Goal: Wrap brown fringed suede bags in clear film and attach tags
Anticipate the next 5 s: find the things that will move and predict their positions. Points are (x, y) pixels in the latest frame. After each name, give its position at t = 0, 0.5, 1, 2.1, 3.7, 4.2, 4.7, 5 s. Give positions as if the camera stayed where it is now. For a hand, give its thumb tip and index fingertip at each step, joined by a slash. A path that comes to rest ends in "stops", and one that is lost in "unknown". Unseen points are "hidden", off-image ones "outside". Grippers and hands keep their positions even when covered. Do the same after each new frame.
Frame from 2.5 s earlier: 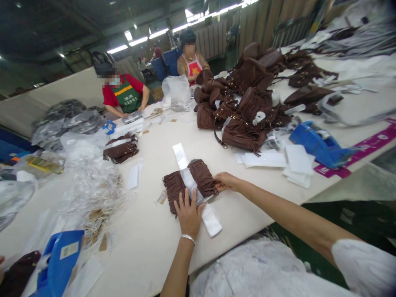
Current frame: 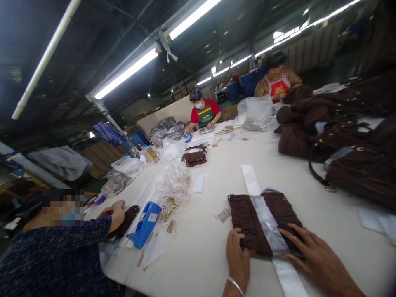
brown fringed bag wrapped in a film band: (266, 223) (266, 221) (268, 222) (264, 222) (272, 221) (255, 212) (258, 215) (259, 218)
left hand: (245, 253)/(246, 240) (250, 256)/(248, 236) (287, 217)/(290, 209) (285, 191)/(277, 195) (282, 238)/(267, 212) (234, 226)/(249, 234) (249, 223)/(250, 217) (255, 235)/(256, 230)
right hand: (287, 255)/(282, 232) (325, 254)/(320, 240) (313, 242)/(317, 243) (314, 243)/(311, 242) (295, 223)/(296, 221) (274, 197)/(268, 196) (288, 214)/(291, 221) (296, 220)/(291, 231)

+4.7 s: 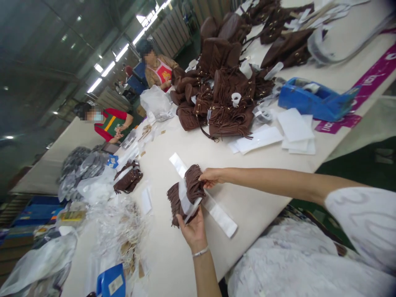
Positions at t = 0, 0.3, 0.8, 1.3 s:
brown fringed bag wrapped in a film band: (187, 196) (190, 196) (190, 197) (198, 199)
left hand: (180, 211)/(183, 202) (193, 211)/(192, 207) (190, 218)/(187, 211) (190, 224)/(184, 214)
right hand: (198, 181)/(203, 184) (204, 180)/(208, 188) (204, 182)/(202, 183) (218, 180)/(214, 183)

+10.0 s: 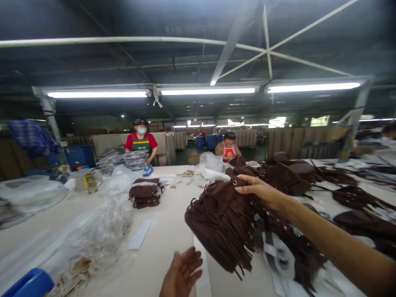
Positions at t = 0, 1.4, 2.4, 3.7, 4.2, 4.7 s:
brown fringed bag with gold eyelets: (222, 223) outside outside (205, 291) outside (208, 295)
right hand: (239, 191)/(233, 183) (227, 275)/(232, 282) (205, 286)/(211, 294) (197, 260)/(202, 268) (218, 256)/(225, 272) (219, 262)/(223, 274)

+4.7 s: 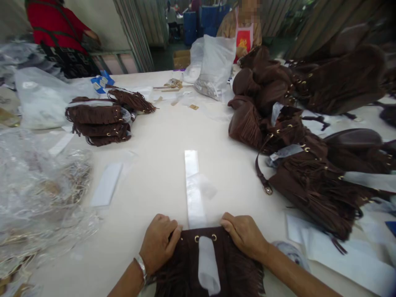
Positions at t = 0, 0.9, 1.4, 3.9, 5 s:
brown fringed bag with gold eyelets: (207, 268) (205, 283) (208, 272) (211, 263) (211, 263)
brown fringed suede bag: (316, 194) (316, 194) (316, 194) outside outside
left hand: (180, 228)/(175, 238) (177, 244)/(184, 226) (202, 263)/(204, 236) (151, 262)/(149, 240) (107, 246)/(120, 238)
right hand: (223, 223)/(225, 229) (214, 250)/(204, 242) (224, 251)/(207, 237) outside outside

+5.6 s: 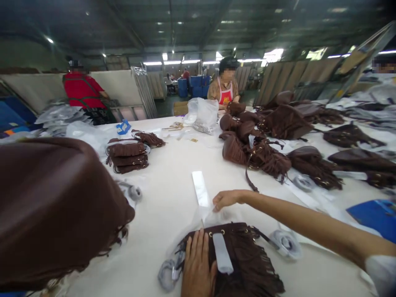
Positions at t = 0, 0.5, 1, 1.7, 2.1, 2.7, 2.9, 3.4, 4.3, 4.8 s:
small piece of clear film: (210, 216) (212, 204) (195, 186) (201, 182) (201, 180) hidden hidden hidden hidden hidden
brown fringed bag with buckle strap: (267, 158) (267, 158) (267, 158) (267, 158) (267, 158) (267, 158) (267, 158) (265, 157) (258, 165) (258, 166)
left hand: (203, 257)/(205, 233) (196, 229)/(198, 218) unknown
right hand: (215, 214)/(220, 210) (212, 194)/(203, 194) (209, 184)/(202, 180) (200, 180)/(202, 180) (203, 172)/(203, 170) (206, 176)/(204, 171) (237, 173)/(236, 170) (223, 167)/(221, 169) (206, 170)/(207, 175) (222, 192)/(222, 193)

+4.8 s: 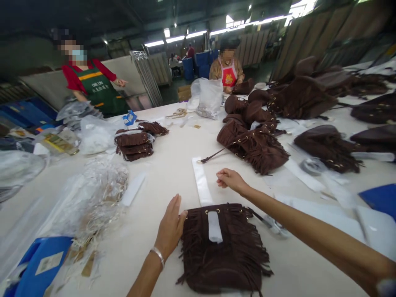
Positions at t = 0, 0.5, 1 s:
brown fringed bag with gold eyelets: (223, 247) (221, 256) (224, 272)
left hand: (185, 211)/(183, 197) (201, 266)/(205, 251) (211, 271)/(215, 267)
right hand: (218, 175)/(217, 176) (230, 231)/(222, 224) outside/(233, 272)

